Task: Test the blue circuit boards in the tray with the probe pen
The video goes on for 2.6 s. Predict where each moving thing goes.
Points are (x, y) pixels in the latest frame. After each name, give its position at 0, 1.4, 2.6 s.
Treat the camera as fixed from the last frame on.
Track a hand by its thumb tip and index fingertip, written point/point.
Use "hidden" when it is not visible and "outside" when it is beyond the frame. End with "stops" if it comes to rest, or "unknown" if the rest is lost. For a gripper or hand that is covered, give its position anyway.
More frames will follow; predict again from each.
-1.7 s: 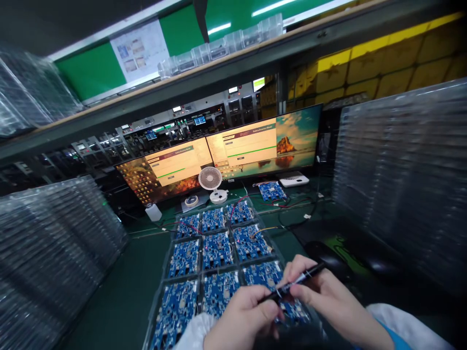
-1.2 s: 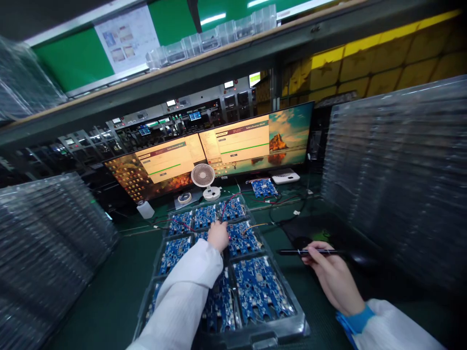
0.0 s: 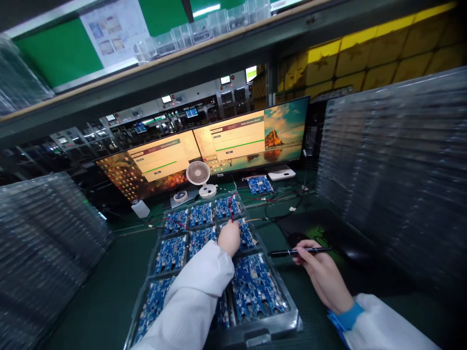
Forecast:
black probe pen: (299, 252) (307, 251) (271, 305)
red and black power lead: (232, 208) (247, 229) (232, 230)
yellow test cable: (251, 221) (265, 260) (265, 260)
left hand: (238, 230)/(239, 228) (255, 283)/(261, 274) (226, 258)/(229, 257)
right hand: (297, 246)/(298, 246) (308, 245)/(309, 244) (269, 315)/(267, 321)

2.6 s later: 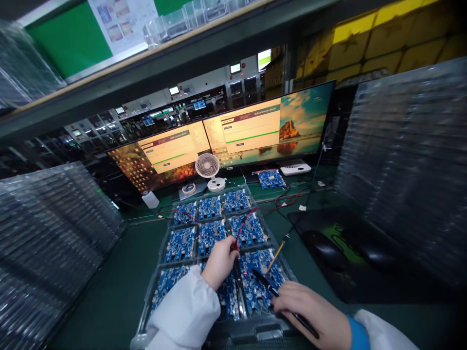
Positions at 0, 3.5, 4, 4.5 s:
black probe pen: (285, 302) hidden (327, 234) hidden

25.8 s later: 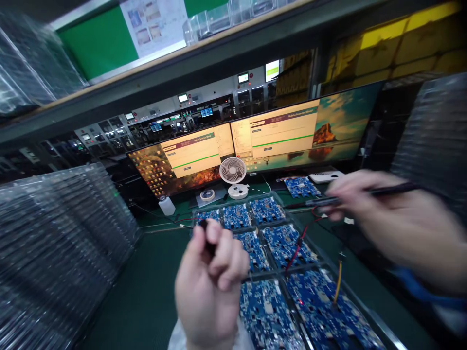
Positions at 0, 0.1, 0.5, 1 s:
black pen cap: (207, 239) (161, 255) (105, 285) (91, 282)
left hand: (207, 228)/(217, 250) (157, 242)/(168, 260) (89, 290)/(116, 292) (76, 288)/(107, 287)

